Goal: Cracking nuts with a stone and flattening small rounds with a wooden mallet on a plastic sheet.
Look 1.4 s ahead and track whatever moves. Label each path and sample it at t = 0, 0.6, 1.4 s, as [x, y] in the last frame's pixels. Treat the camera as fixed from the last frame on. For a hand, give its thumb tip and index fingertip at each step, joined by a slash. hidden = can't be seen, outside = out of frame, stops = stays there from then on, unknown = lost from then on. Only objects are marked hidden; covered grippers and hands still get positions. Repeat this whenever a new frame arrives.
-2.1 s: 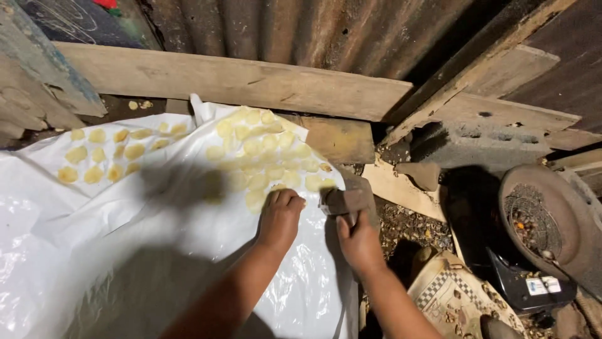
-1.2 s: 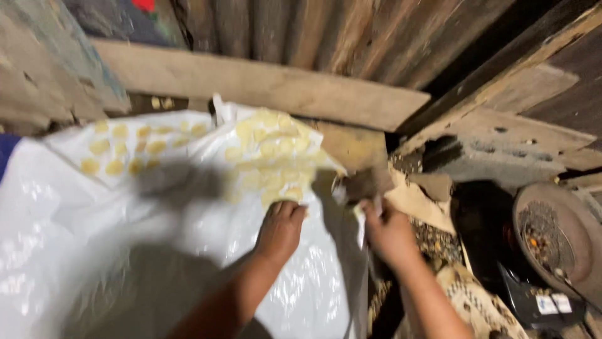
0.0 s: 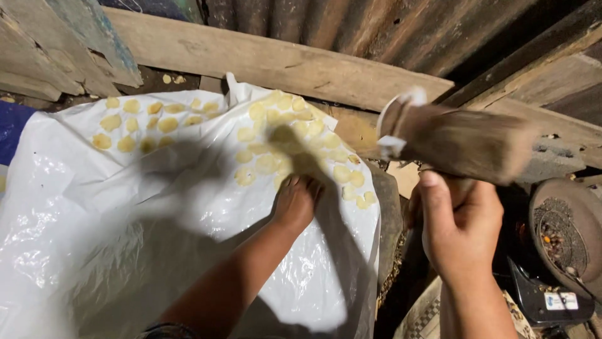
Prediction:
wooden mallet: [453, 153] [352, 180] [346, 189]
left hand: [319, 191]/[318, 187] [286, 197]/[295, 191] [274, 216]/[283, 205]
right hand: [431, 179]/[442, 180] [338, 199]/[355, 201] [338, 204]/[358, 208]

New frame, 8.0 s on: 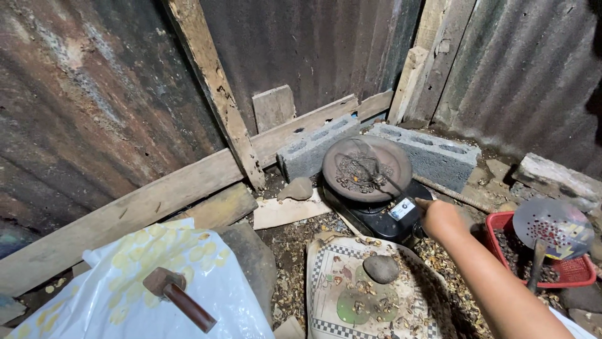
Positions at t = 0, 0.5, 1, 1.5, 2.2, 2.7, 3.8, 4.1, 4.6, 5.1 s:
wire skimmer ladle: [381, 175] [391, 173] [402, 181] [388, 194] [393, 258] [365, 171] [362, 181] stops
round grey stone: [381, 268] [381, 268] [381, 268] [381, 268] [381, 268] [381, 268] [381, 288] [373, 284] [379, 291] [368, 291]
right hand: [424, 217]/[415, 203] [429, 213]/[422, 199] [442, 222]/[436, 214] [444, 235]/[436, 233] [491, 308]/[473, 287] [410, 217]/[407, 203] [377, 284]/[381, 276] [368, 286]/[371, 272] [373, 293]/[375, 279] [367, 298]/[363, 276]

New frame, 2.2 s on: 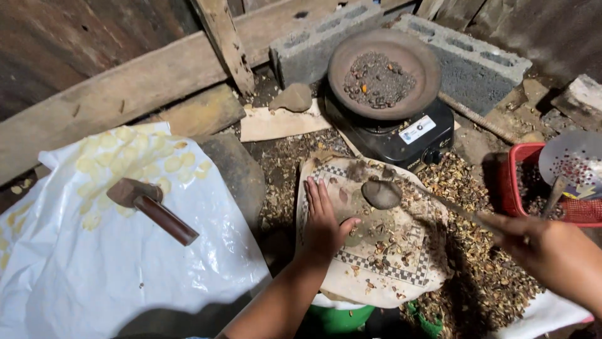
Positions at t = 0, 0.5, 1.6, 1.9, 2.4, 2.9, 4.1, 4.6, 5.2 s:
wire skimmer ladle: [404, 184] [384, 77] [386, 88] stops
round grey stone: [381, 194] [381, 194] [380, 211] [373, 207] [377, 214] [367, 213] [352, 218] [360, 219] [353, 205]
left hand: [361, 222]/[321, 183] [352, 218]/[347, 220] [348, 223]/[346, 216] [361, 230]/[358, 222] [344, 221]/[346, 212] [352, 227]/[348, 213] [337, 225]/[335, 216] [344, 220]/[341, 216] [334, 217]/[333, 214]
right hand: [502, 242]/[486, 220] [428, 138]/[428, 121] [377, 208]/[382, 199] [367, 209]/[371, 194] [372, 216]/[375, 202] [365, 221]/[363, 198] [351, 226]/[347, 205] [356, 224]/[356, 210] [349, 207]/[350, 195]

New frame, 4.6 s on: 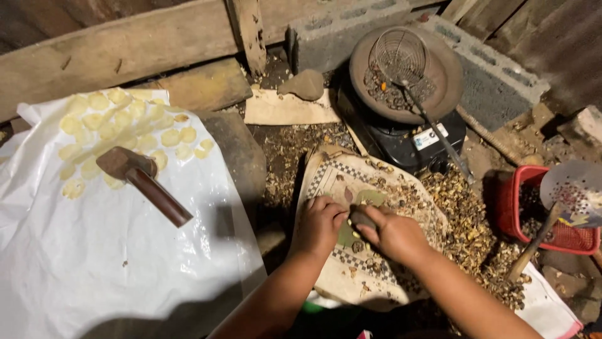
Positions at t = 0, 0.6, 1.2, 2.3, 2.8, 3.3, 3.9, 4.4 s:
round grey stone: [363, 219] [357, 204] [340, 208] [342, 198] [326, 200] [329, 193] [346, 232] [408, 198]
left hand: [345, 218]/[342, 213] [335, 213]/[334, 211] [326, 215]/[327, 208] [326, 207]/[321, 201] [316, 211]/[314, 202] [321, 211]/[315, 197] [329, 236]/[327, 216] [325, 204]/[325, 199]
right hand: [359, 224]/[360, 210] [354, 205]/[355, 193] [339, 214]/[339, 194] [340, 201]/[342, 187] [323, 207]/[321, 187] [326, 200]/[329, 185] [346, 233]/[350, 220] [400, 197]/[405, 186]

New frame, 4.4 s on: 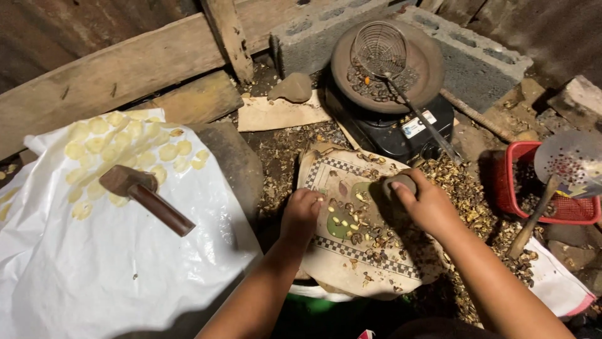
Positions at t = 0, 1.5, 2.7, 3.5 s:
round grey stone: [400, 187] [404, 201] stops
left hand: [322, 203]/[322, 198] [349, 248]/[343, 226] [318, 196]/[323, 196] [332, 209]/[334, 210]
right hand: [389, 187]/[394, 176] [354, 224]/[356, 218] [356, 223]/[352, 219] [344, 222]/[338, 218]

